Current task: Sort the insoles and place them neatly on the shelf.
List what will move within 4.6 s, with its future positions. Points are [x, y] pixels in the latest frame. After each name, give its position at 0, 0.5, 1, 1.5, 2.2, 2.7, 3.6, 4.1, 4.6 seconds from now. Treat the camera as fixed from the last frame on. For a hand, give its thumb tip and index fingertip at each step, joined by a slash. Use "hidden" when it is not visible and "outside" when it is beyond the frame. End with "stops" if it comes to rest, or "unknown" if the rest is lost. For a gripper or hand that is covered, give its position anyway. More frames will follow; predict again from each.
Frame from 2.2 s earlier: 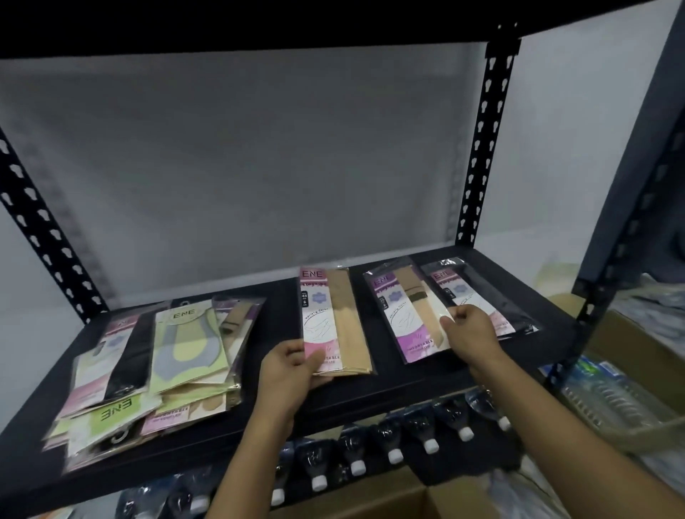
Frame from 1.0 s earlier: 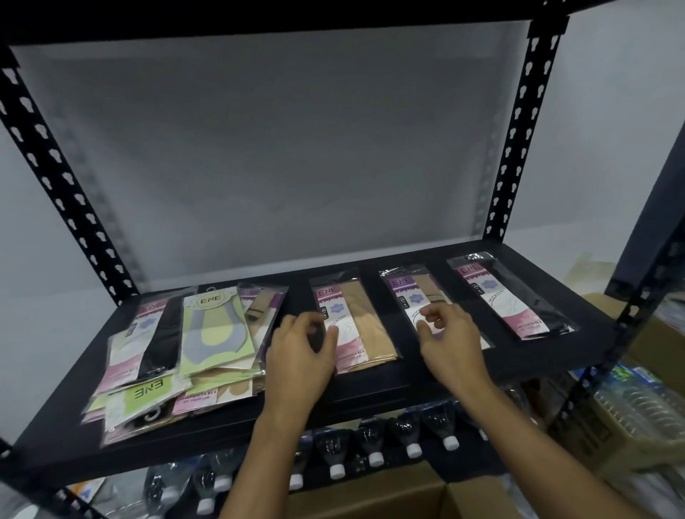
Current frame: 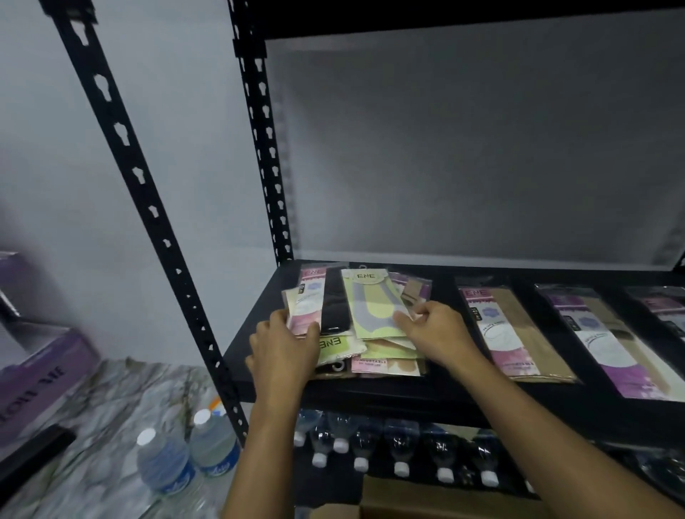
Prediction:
green packet with grey insoles: [375, 303] [365, 296] [370, 300] [331, 300] [354, 303] [358, 305] [470, 256] [478, 291] [436, 324]
black stocking packet with pink label: [320, 301] [312, 300] [317, 299] [282, 299] [292, 296] [295, 292] [323, 240] [348, 249] [338, 258]
left hand: [312, 320]/[288, 311] [310, 326]/[290, 315] [308, 325]/[289, 317] [277, 322]/[258, 313] [282, 323]/[264, 308] [283, 311]/[266, 293] [340, 329]/[325, 293] [354, 332]/[348, 298] [344, 332]/[338, 303]
right hand: [397, 310]/[411, 312] [377, 320]/[386, 310] [381, 322]/[400, 314] [340, 324]/[361, 314] [366, 319]/[382, 306] [376, 327]/[389, 311] [489, 317]/[504, 294] [501, 337]/[508, 321] [454, 344]/[469, 338]

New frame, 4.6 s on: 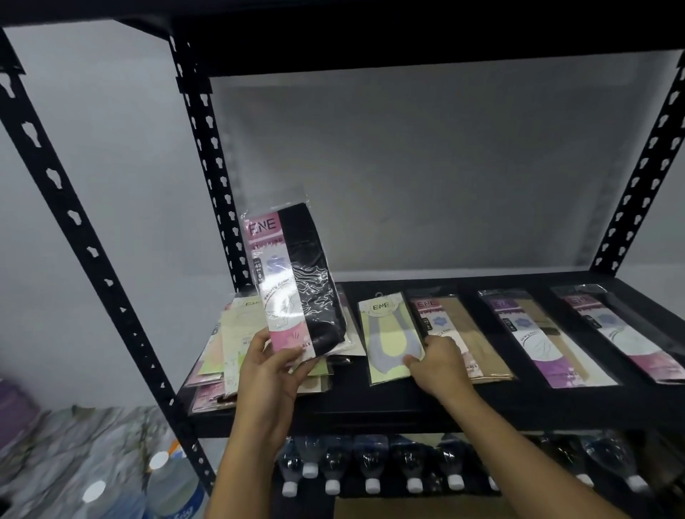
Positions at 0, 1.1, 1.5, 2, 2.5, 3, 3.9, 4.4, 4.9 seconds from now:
black stocking packet with pink label: [293, 281] [511, 292] [633, 314] [628, 332] [633, 328] [618, 322] stops
green packet with white insoles: [246, 337] [246, 337] [246, 337] [246, 337] [246, 337] [246, 337] [256, 341] [253, 348] [244, 321]
beige stocking packet with purple label: [347, 326] [347, 326] [347, 326] [347, 326] [347, 326] [347, 326] [324, 320] [321, 321] [337, 310]
left hand: [298, 354]/[292, 327] [449, 357]/[443, 335] [489, 356]/[485, 340] [488, 379]/[482, 357] [490, 379]/[483, 357] [454, 363]/[455, 343] [258, 358]/[233, 346] [246, 374]/[203, 354] [233, 357]/[215, 342]
right hand: [407, 355]/[421, 348] [547, 323]/[544, 321] outside [684, 339]/[684, 350] [676, 325]/[679, 325] [564, 323]/[566, 318] [340, 323]/[358, 332] [323, 338]/[340, 334] [356, 324]/[360, 313]

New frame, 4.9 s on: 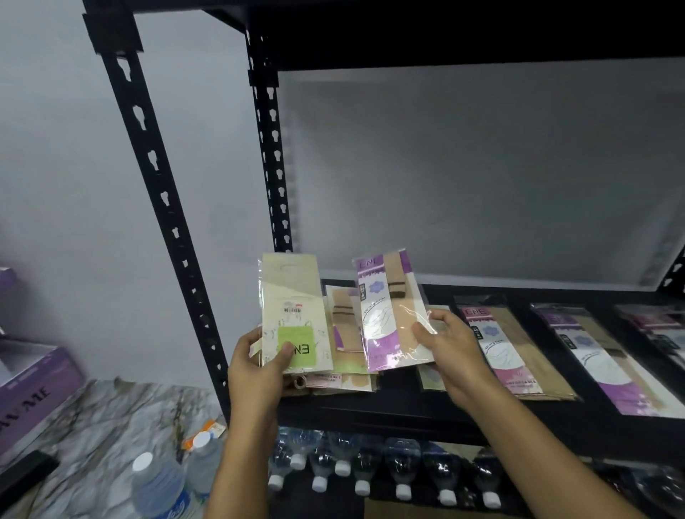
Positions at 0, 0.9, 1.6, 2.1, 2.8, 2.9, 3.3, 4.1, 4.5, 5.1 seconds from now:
green packet with white insoles: [293, 312] [334, 302] [435, 299] [484, 308] [489, 313] [491, 314] [496, 313] [538, 349] [548, 347] [523, 340]
beige stocking packet with purple label: [393, 309] [478, 296] [606, 310] outside [614, 349] [606, 358] [608, 360] [620, 361] stops
left hand: [290, 347]/[272, 330] [331, 339]/[315, 320] [428, 338]/[412, 317] [477, 343]/[458, 320] [480, 347]/[461, 323] [480, 348]/[463, 324] [486, 349]/[470, 326] [473, 351]/[475, 344] [455, 321]/[453, 309] [500, 362]/[491, 330]
right hand: [412, 326]/[416, 315] [503, 329]/[508, 313] [640, 342]/[643, 329] outside [670, 370]/[670, 359] [661, 376]/[666, 368] [661, 357]/[658, 351] [562, 347]/[541, 362] [562, 339]/[546, 340] [545, 344]/[531, 338]

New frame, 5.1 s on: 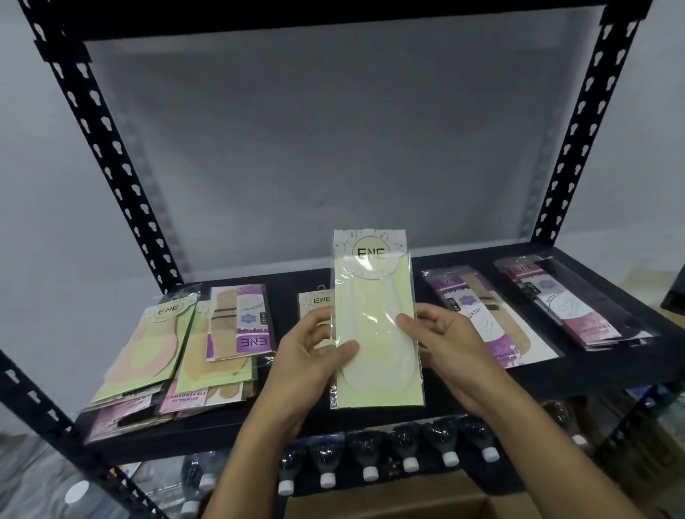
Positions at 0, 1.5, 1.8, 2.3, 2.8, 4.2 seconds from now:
green packet with white insoles: [375, 318] [331, 333] [336, 326] stops
beige stocking packet with purple label: [239, 322] [239, 322] [239, 322] [236, 319] [246, 305] [392, 277]
green packet with pink insoles: [148, 349] [148, 349] [148, 349] [155, 342] [141, 344] [282, 303]
left hand: [355, 345]/[348, 313] [306, 323]/[297, 315] [185, 335]/[177, 324] [146, 370]/[109, 362] [120, 369]/[96, 347] [278, 358]/[248, 330]
right hand: [399, 318]/[390, 313] [337, 317]/[346, 312] [275, 327]/[279, 330] [241, 342]/[253, 341] [260, 328]/[261, 317] [417, 323]/[420, 304]

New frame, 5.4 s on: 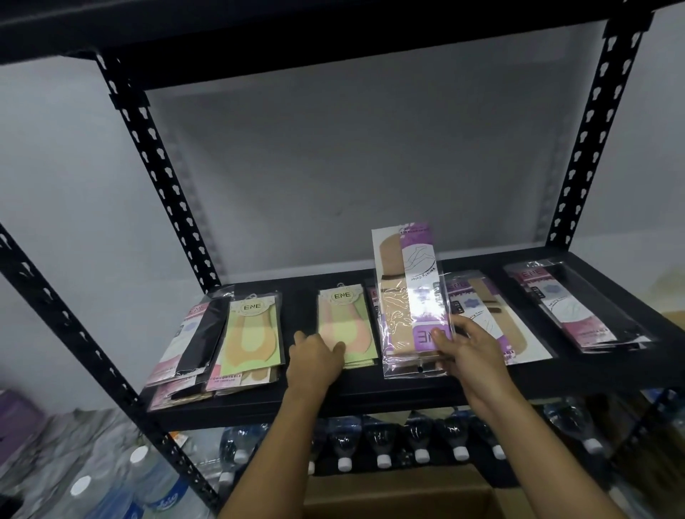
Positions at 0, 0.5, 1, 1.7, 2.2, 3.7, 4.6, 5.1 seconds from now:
beige stocking packet with purple label: [410, 300] [398, 323] [386, 343] [345, 290] [380, 323] [478, 314] stops
green packet with pink insoles: [345, 324] [325, 329] stops
left hand: [340, 341]/[320, 348] [390, 284]/[398, 235] [378, 327]/[390, 303] [337, 294]/[327, 290] [365, 328]/[358, 320] [339, 343]/[333, 329] [190, 356]/[165, 355] [211, 351]/[167, 346]
right hand: [431, 333]/[433, 320] [418, 344]/[419, 323] [416, 362]/[416, 343] [425, 310]/[438, 287] [392, 333]/[392, 318] [427, 312]/[432, 304] [260, 343]/[280, 352] [267, 351]/[279, 341]

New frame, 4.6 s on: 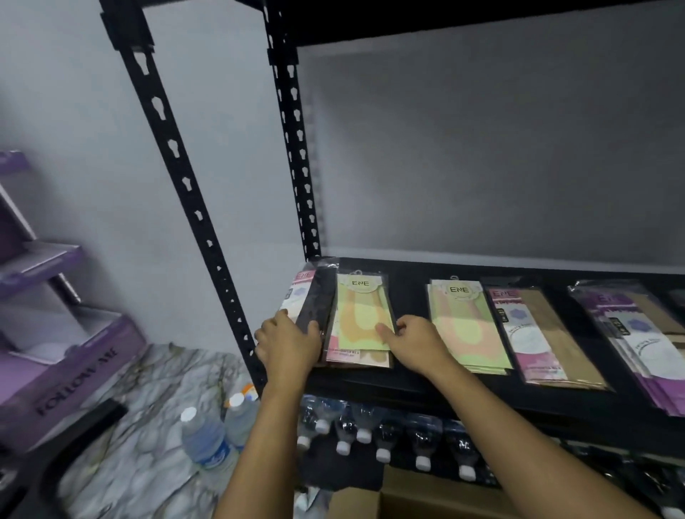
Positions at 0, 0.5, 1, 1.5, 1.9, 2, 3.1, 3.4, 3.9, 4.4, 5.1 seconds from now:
green packet with orange insoles: [362, 311] [372, 314] [376, 309] [472, 276] [522, 286] [509, 294] [462, 319] stops
black stocking packet with pink label: [308, 296] [313, 305] [310, 284] [371, 273] [413, 273] [415, 274] [427, 275] [504, 280] outside outside outside
left hand: [310, 322]/[283, 316] [328, 321]/[285, 307] [302, 317]/[290, 301] [360, 321]/[347, 301] [395, 322]/[377, 302] [397, 323]/[377, 300] [411, 328]/[396, 306] [483, 344]/[461, 316] [549, 354]/[536, 331] [580, 365]/[571, 345] [556, 359]/[554, 342]
right hand: [379, 324]/[394, 336] [384, 333]/[397, 326] [394, 330]/[402, 319] [491, 319]/[500, 302] [539, 332]/[552, 316] [530, 333]/[541, 319] [471, 306]/[469, 301] [507, 326]/[510, 311] outside outside outside

